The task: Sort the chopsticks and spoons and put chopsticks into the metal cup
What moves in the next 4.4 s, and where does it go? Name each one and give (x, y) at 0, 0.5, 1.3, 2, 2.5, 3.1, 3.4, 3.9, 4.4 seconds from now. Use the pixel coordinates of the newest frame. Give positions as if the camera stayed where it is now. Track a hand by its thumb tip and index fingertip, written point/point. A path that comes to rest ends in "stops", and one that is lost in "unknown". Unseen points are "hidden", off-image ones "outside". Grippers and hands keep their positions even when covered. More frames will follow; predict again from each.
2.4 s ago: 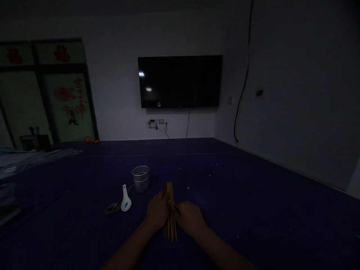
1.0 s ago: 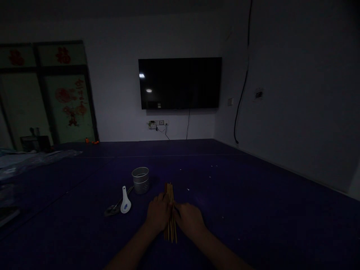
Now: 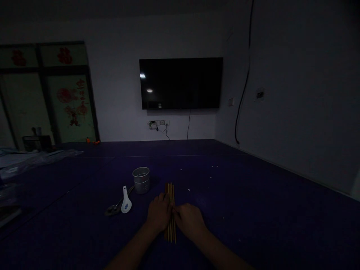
right hand: (175, 209)/(175, 217) (175, 209)/(176, 216) (175, 210)/(175, 215) (175, 211)/(175, 216) (176, 209)/(175, 214) (173, 212)/(173, 213) (171, 211)/(170, 211) (170, 216)/(167, 209) (170, 217)/(169, 218)

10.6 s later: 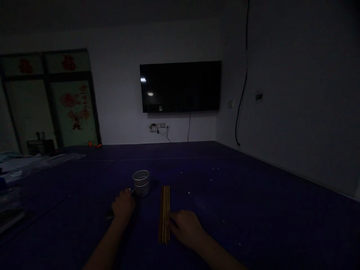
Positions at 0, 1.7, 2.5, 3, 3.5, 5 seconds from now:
white ceramic soup spoon: (125, 202) (172, 204) (184, 195) (182, 197) (179, 201) (171, 205)
left hand: (130, 198)/(128, 197) (173, 206)/(177, 197) (176, 212)/(180, 206) (169, 214)/(177, 210) unknown
right hand: (169, 222)/(169, 223) (174, 219)/(171, 216) (181, 197)/(183, 203) (179, 199)/(180, 203) (176, 203)/(177, 208) (173, 219)/(170, 206)

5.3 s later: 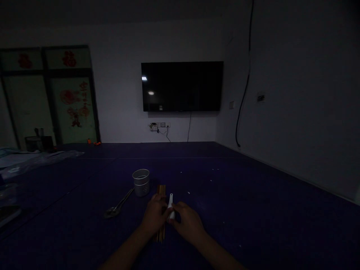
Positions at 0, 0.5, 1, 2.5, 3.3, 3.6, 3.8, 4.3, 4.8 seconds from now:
metal spoon: (120, 204) (120, 204) (120, 204) (120, 204) (120, 204) (121, 203) (122, 202) (122, 201) (119, 192)

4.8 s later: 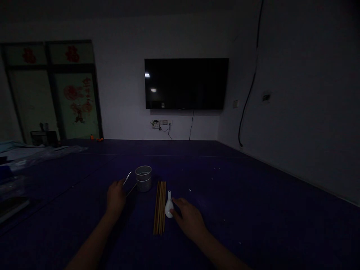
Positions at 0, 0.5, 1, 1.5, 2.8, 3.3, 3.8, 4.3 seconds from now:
metal spoon: (122, 187) (142, 188) (176, 202) (181, 199) (180, 202) (179, 206) stops
left hand: (120, 190)/(125, 181) (144, 191)/(150, 182) (168, 214)/(179, 210) (167, 207)/(169, 199) (167, 220)/(169, 196) (167, 220)/(169, 199) stops
right hand: (173, 210)/(170, 201) (173, 204)/(170, 195) (173, 201)/(165, 203) (184, 196)/(175, 205) (181, 198)/(178, 207) (180, 202)/(177, 209) (180, 207)/(175, 211) (177, 208)/(174, 211)

